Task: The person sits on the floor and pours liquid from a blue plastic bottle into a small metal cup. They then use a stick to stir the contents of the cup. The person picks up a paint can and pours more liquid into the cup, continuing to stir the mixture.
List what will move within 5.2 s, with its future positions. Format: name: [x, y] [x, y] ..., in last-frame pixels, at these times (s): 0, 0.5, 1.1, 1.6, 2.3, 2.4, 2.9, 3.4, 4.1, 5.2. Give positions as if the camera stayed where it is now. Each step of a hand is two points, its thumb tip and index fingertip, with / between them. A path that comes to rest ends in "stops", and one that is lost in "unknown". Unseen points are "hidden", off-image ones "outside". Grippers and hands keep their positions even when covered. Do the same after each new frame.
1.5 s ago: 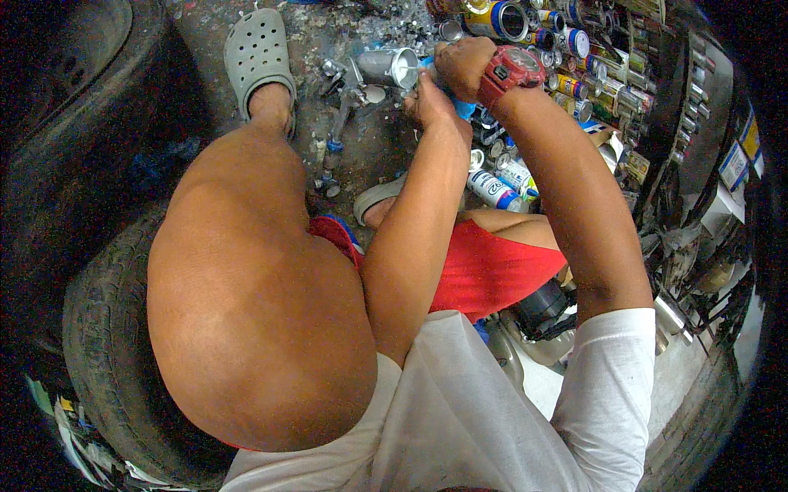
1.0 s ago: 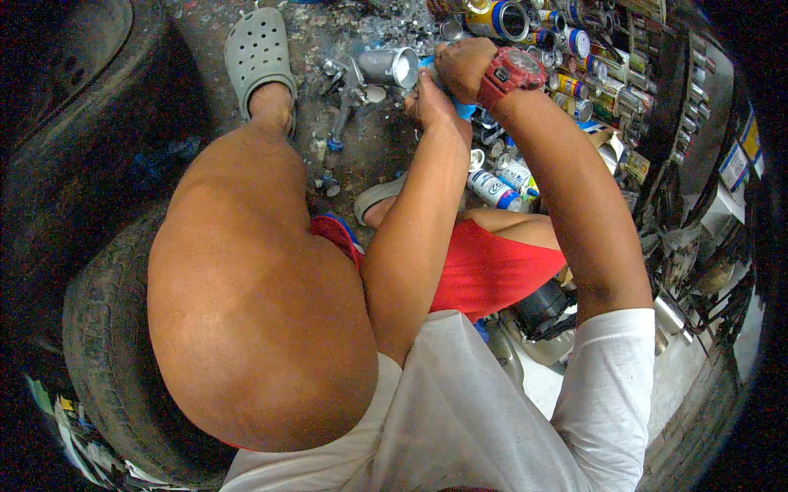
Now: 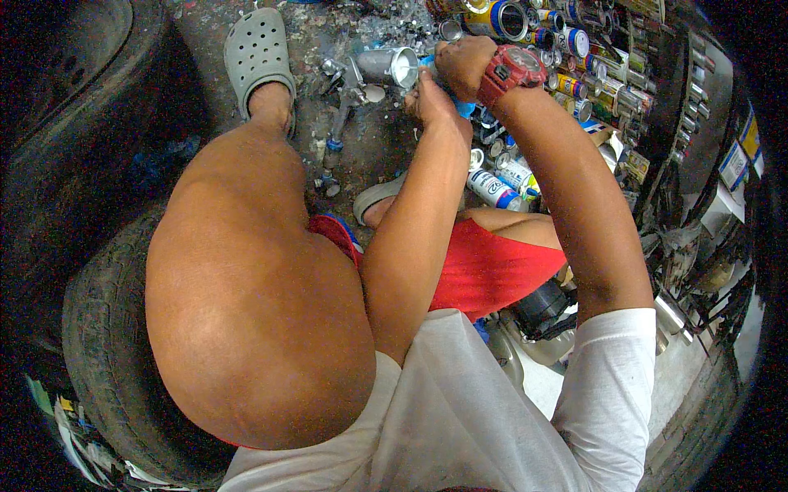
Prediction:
metal spray gun with cup: [373, 71] [373, 71] [373, 71] [373, 71] [373, 71] [373, 71] [373, 71] [373, 71] [329, 57] [485, 129]
clear plastic bottle with green label: hidden hidden hidden [443, 90] [498, 11] [486, 11] [446, 24] [454, 25] stops
blue straining cloth: [430, 66] [429, 65] [427, 67] [424, 79] outside outside outside outside stops
blue and white thinner can: [495, 189] [495, 189] [495, 189] [495, 189] [495, 189] [495, 189] [495, 189] [495, 189] [495, 189] [576, 231]
left hand: [421, 64]/[432, 67] [420, 66]/[428, 67] [418, 69]/[423, 71] [437, 78]/[417, 91] outside outside outside outside [303, 76]/[284, 59] [433, 129]/[423, 115]
right hand: [456, 72]/[453, 57] [453, 71]/[450, 55] [449, 73]/[450, 57] [443, 114]/[456, 87] [487, 17]/[532, 21] [474, 17]/[515, 19] [437, 30]/[470, 29] [458, 27]/[494, 38] [610, 234]/[611, 230] [568, 222]/[583, 223]

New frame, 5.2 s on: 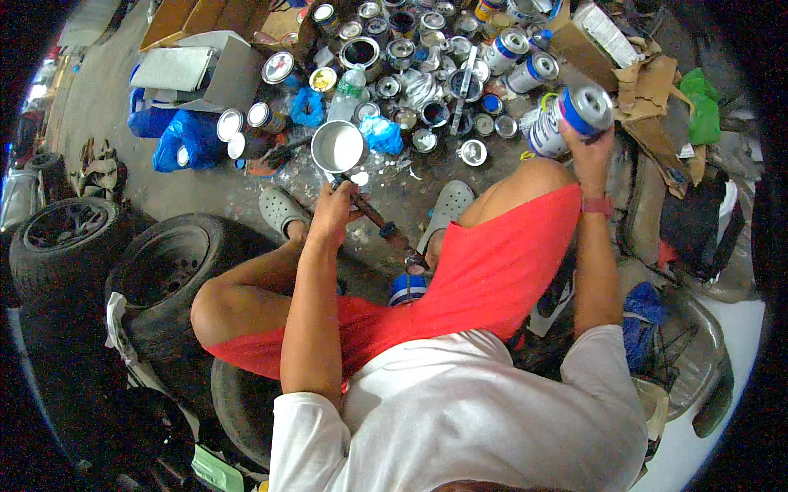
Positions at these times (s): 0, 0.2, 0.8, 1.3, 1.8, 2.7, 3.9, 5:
metal spray gun with cup: [341, 166] [349, 164] [366, 163] [369, 161] [372, 162] [373, 163] [366, 167] [324, 182]
blue and white thinner can: [570, 121] [573, 81] [407, 123] [401, 137] [403, 138] [403, 138] [506, 70] [520, 157]
left hand: [352, 185]/[350, 180] [358, 182]/[357, 180] [368, 185]/[352, 176] [371, 182]/[363, 178] [371, 182]/[357, 176] [372, 184]/[358, 178] [370, 187]/[366, 182] [326, 215]/[327, 209]
right hand: [561, 122]/[590, 101] [557, 93]/[590, 50] [422, 159]/[398, 83] [421, 163]/[387, 103] [426, 162]/[385, 106] [426, 162]/[383, 107] [503, 69]/[521, 29] [506, 163]/[535, 151]

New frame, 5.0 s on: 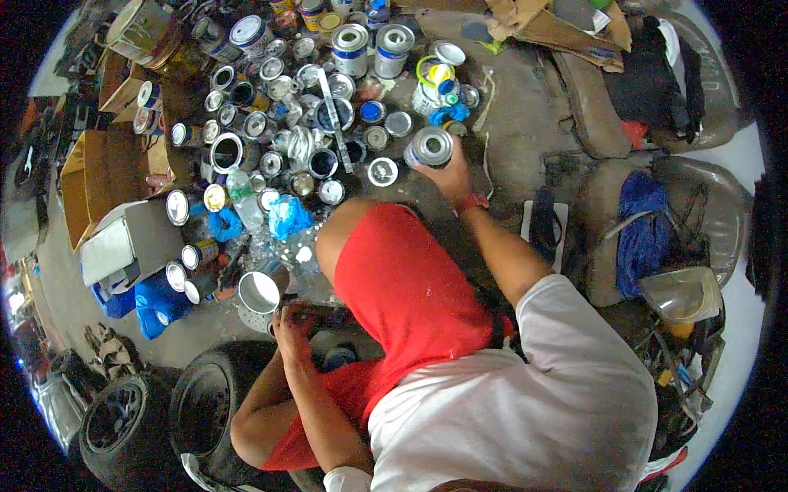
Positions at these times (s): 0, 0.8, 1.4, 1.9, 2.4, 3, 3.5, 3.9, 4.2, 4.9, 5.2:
metal spray gun with cup: [266, 298] [263, 314] [268, 310] [273, 311] [273, 313] [274, 310] [274, 306] [279, 295] [281, 290] [287, 280] [291, 274]
long flat stirring stick: [335, 119] [338, 120] [338, 114] [311, 146] [311, 182] [314, 168] [332, 196] [302, 197] [273, 220] [282, 180] [296, 167]
left hand: [293, 309]/[292, 302] [284, 322]/[282, 315] [288, 316]/[284, 309] [293, 316]/[289, 310] [290, 317]/[288, 311] [290, 318]/[290, 311] [289, 314]/[287, 306] [293, 308]/[290, 300] [293, 305]/[290, 299] [295, 299]/[287, 287] [300, 297]/[289, 284]
right hand: [418, 166]/[441, 132] [341, 138]/[352, 128] [342, 135]/[350, 122] [316, 169]/[318, 154] [317, 198]/[317, 186] [316, 165]/[312, 172] [333, 192]/[334, 196] [343, 197]/[320, 185] [297, 237]/[274, 192] [281, 104]/[307, 132] [302, 96]/[329, 122]

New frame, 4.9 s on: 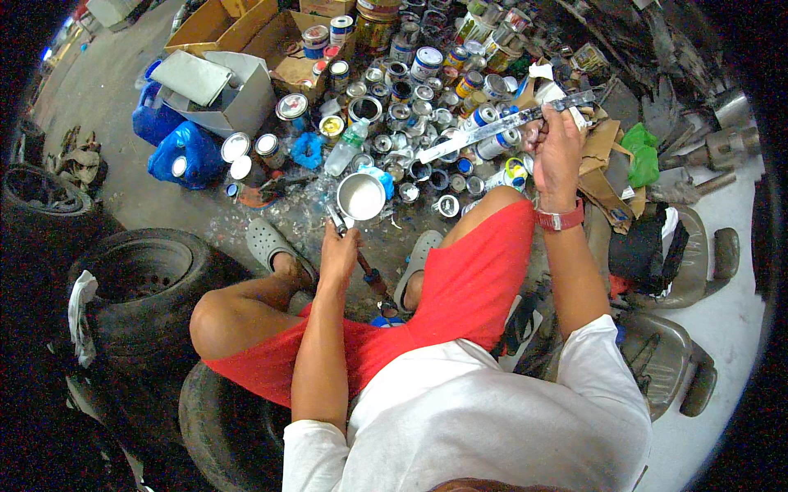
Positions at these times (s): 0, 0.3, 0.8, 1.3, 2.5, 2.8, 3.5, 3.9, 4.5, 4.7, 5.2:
metal spray gun with cup: [358, 212] [361, 211] [362, 214] [363, 209] [358, 209] [358, 209] [355, 208] [352, 209] [349, 209] [351, 209] [342, 210]
long flat stirring stick: [507, 125] [506, 130] [484, 140] [381, 188] [358, 179] [356, 176] [348, 178] [343, 180] [343, 176] [346, 181] [362, 164]
left hand: [354, 228]/[347, 219] [356, 231]/[346, 220] [355, 234]/[330, 222] [357, 232]/[332, 219] [354, 230]/[344, 227] [353, 230]/[345, 227] [353, 230]/[340, 224] stops
right hand: [548, 105]/[546, 118] [543, 109]/[543, 124] [509, 121]/[506, 122] [385, 196]/[390, 181] [367, 184]/[366, 176] [363, 182]/[362, 173] [354, 183]/[353, 174] [352, 183]/[351, 175] [351, 182]/[351, 173] [352, 182]/[354, 175] [362, 177]/[379, 175]

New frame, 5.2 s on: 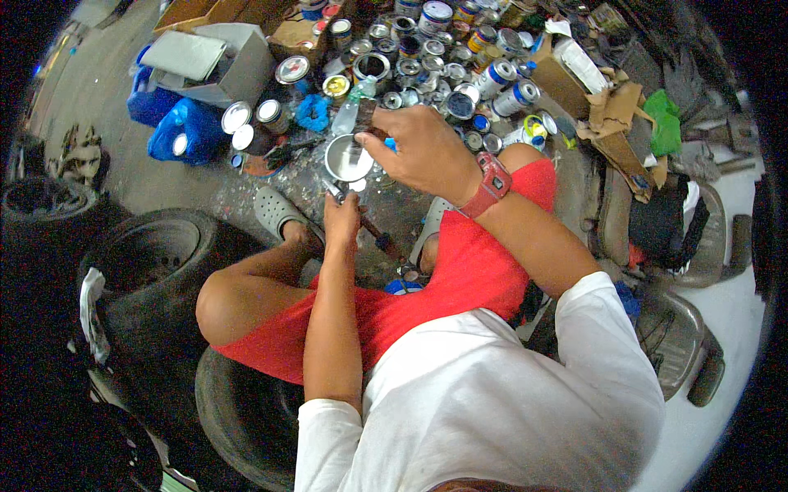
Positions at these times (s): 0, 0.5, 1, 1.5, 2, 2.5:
metal spray gun with cup: [348, 173] [323, 179] [300, 188] [306, 185] [304, 187] [367, 183]
long flat stirring stick: [362, 124] [432, 79] [459, 107] [452, 111] stops
round white cup lid: hidden [549, 123] [549, 123] [549, 123] [540, 120] [601, 149]
left hand: [352, 195]/[343, 192] [335, 195]/[331, 195] [320, 207]/[312, 205] [327, 210]/[323, 207] [328, 209]/[318, 205] [369, 194]/[358, 189]
right hand: [363, 139]/[383, 136] [460, 65]/[449, 73] [475, 107]/[472, 110] [473, 116]/[473, 127] [533, 116]/[560, 127] [565, 142]/[587, 140]

